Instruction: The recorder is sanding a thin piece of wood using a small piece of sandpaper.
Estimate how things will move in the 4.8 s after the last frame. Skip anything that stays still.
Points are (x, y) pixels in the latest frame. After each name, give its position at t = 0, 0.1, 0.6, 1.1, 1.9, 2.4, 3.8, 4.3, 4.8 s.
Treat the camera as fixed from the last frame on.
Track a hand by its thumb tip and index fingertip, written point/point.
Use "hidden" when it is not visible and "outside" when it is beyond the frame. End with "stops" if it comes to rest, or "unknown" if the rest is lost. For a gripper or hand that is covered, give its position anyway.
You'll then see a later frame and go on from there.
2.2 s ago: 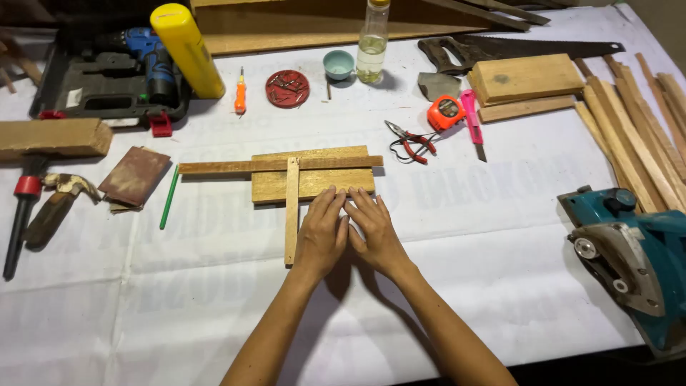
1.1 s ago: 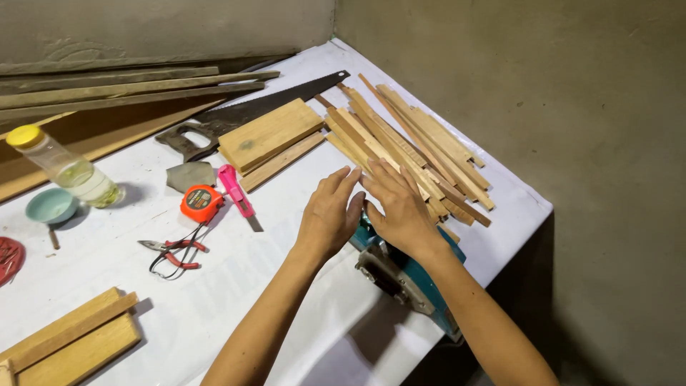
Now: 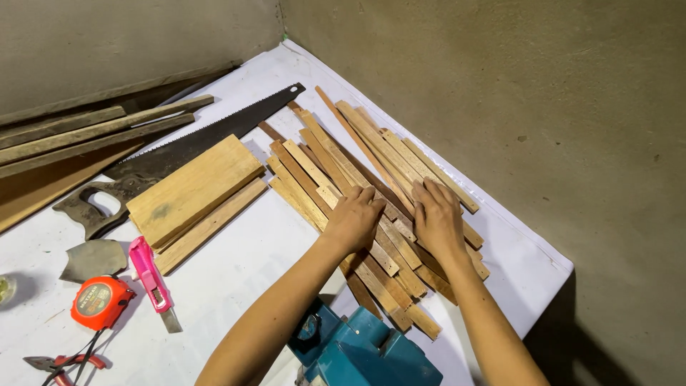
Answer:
long thin wooden strip: hidden hidden hidden hidden hidden hidden (317, 213) (160, 316) outside
left hand: (370, 220)/(381, 203) (370, 212)/(380, 197) (376, 191)/(388, 175) (376, 190)/(389, 179) (367, 186)/(369, 183) (362, 184)/(372, 179) (330, 218)/(341, 196) (205, 293)/(216, 268) outside
right hand: (418, 206)/(417, 183) (419, 204)/(417, 180) (400, 217)/(396, 191) (417, 208)/(426, 185) (404, 202)/(402, 194) (430, 190)/(425, 183) (356, 231)/(350, 207) (255, 294)/(228, 275) outside

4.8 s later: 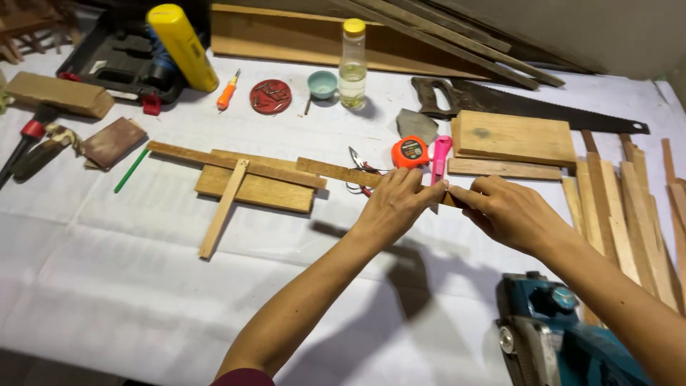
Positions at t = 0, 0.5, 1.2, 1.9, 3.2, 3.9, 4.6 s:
long thin wooden strip: (413, 189) (250, 210) (67, 242) outside outside outside (19, 220)
reddish-brown folded sandpaper: (113, 143) (113, 143) (113, 143) (113, 143) (112, 134) outside outside
left hand: (426, 198)/(443, 182) (271, 211)/(283, 195) (113, 245)/(116, 220) (36, 230)/(42, 209) (131, 160)/(108, 134) (28, 207)/outside (19, 232)/(1, 222)
right hand: (469, 211)/(450, 189) (311, 217)/(291, 201) (143, 233)/(113, 222) (71, 224)/(38, 209) (131, 164)/(116, 147) (29, 202)/(1, 184) (59, 232)/outside

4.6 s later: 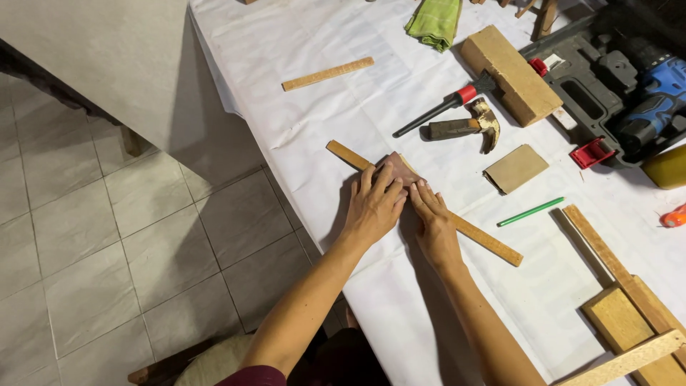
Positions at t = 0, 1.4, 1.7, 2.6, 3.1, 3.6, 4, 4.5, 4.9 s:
long thin wooden strip: (424, 203) (423, 204) (428, 206) (429, 207) (429, 206) (427, 207) (423, 199) (422, 200) (410, 198)
reddish-brown folded sandpaper: (398, 176) (345, 153) (399, 182) (380, 172) (400, 188) (352, 156) (422, 184) (428, 196) (444, 219)
left hand: (403, 200)/(399, 182) (345, 176)/(351, 157) (394, 202)/(400, 187) (380, 194)/(385, 182) (393, 209)/(397, 200) (351, 178)/(360, 160) (423, 206)/(417, 199) (397, 192)/(404, 178) (391, 186)/(393, 181)
right hand: (428, 223)/(410, 183) (429, 220)/(408, 193) (430, 220)/(412, 192) (432, 220)/(414, 194) (432, 220)/(416, 197) (431, 217)/(413, 196) (434, 217)/(444, 197) (392, 223)/(407, 194) (428, 243)/(435, 216)

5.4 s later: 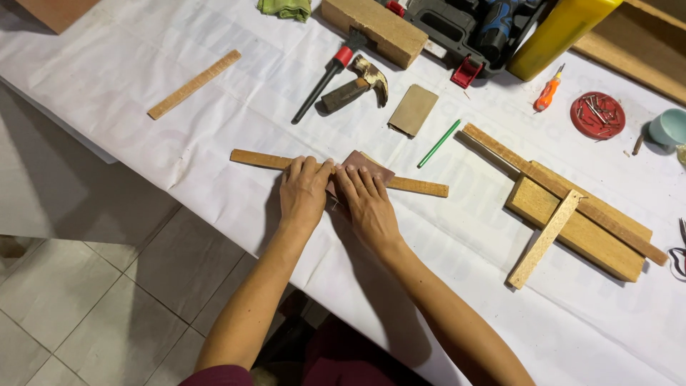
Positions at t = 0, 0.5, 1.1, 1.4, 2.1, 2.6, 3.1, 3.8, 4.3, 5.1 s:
reddish-brown folded sandpaper: (361, 178) (428, 185) (414, 181) (422, 181) (437, 187) (380, 177) (428, 177) (383, 162) (395, 159) (402, 158)
right hand: (343, 201)/(341, 166) (413, 204)/(410, 176) (404, 201)/(395, 174) (420, 201)/(405, 171) (423, 206)/(418, 178) (369, 199)/(361, 171) (418, 196)/(411, 169) (377, 182)/(365, 153) (388, 181)/(376, 152) (393, 179)/(383, 149)

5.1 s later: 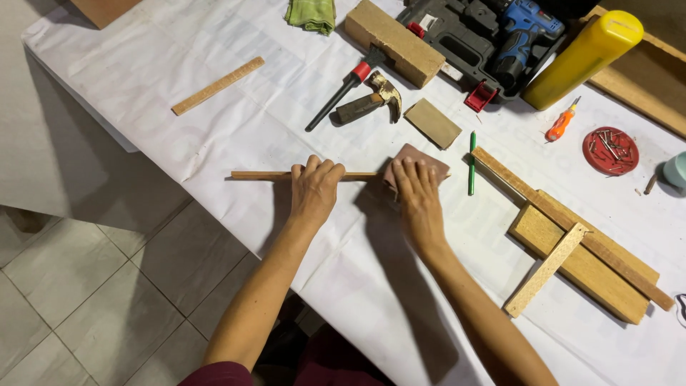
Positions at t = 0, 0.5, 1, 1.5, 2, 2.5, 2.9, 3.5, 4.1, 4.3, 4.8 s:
long thin wooden strip: (341, 176) (341, 175) (342, 177) (344, 179) (344, 176) (341, 180) (349, 181) (353, 178) stops
reddish-brown folded sandpaper: (416, 172) (446, 175) (382, 176) (426, 173) (404, 173) (407, 167) (358, 171) (327, 176) (326, 170) (277, 167) (330, 172)
left hand: (333, 174)/(339, 177) (335, 173)/(340, 177) (335, 174)/(340, 177) (335, 177)/(341, 181) (336, 176)/(340, 179) (335, 177)/(340, 177) (333, 189)/(347, 164) (300, 188)/(315, 170) (347, 194)/(346, 166) (293, 187)/(291, 162) (353, 190)/(345, 178)
right hand: (405, 191)/(398, 161) (437, 190)/(429, 164) (374, 196)/(365, 168) (405, 193)/(407, 164) (393, 191)/(385, 165) (403, 192)/(388, 164) (359, 193)/(356, 165) (362, 186)/(358, 173) (362, 183)/(359, 173) (364, 180)/(360, 172) (367, 187)/(354, 172)

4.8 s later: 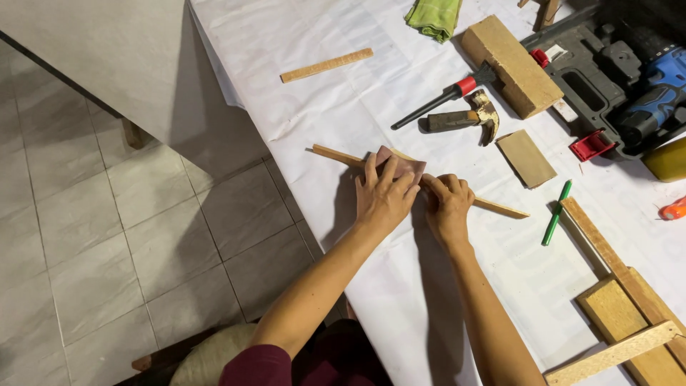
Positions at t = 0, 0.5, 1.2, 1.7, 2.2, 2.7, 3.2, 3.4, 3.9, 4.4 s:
reddish-brown folded sandpaper: (398, 170) (327, 152) (320, 151) (383, 164) (354, 154) (344, 156) (352, 157) (388, 174) (364, 169) (394, 177)
left hand: (416, 194)/(411, 180) (350, 162)/(346, 158) (336, 165)/(337, 154) (395, 183)/(396, 170) (369, 171)/(369, 160) (355, 170)/(358, 160) (367, 173)/(367, 160) (403, 192)/(402, 184) (372, 187)/(374, 173) (406, 192)/(407, 188)
right hand: (430, 196)/(422, 177) (430, 196)/(420, 180) (433, 199)/(419, 180) (433, 200)/(419, 178) (433, 200)/(418, 181) (431, 198)/(417, 180) (421, 200)/(409, 182) (423, 206)/(413, 183) (423, 209)/(416, 179) (412, 208)/(423, 177)

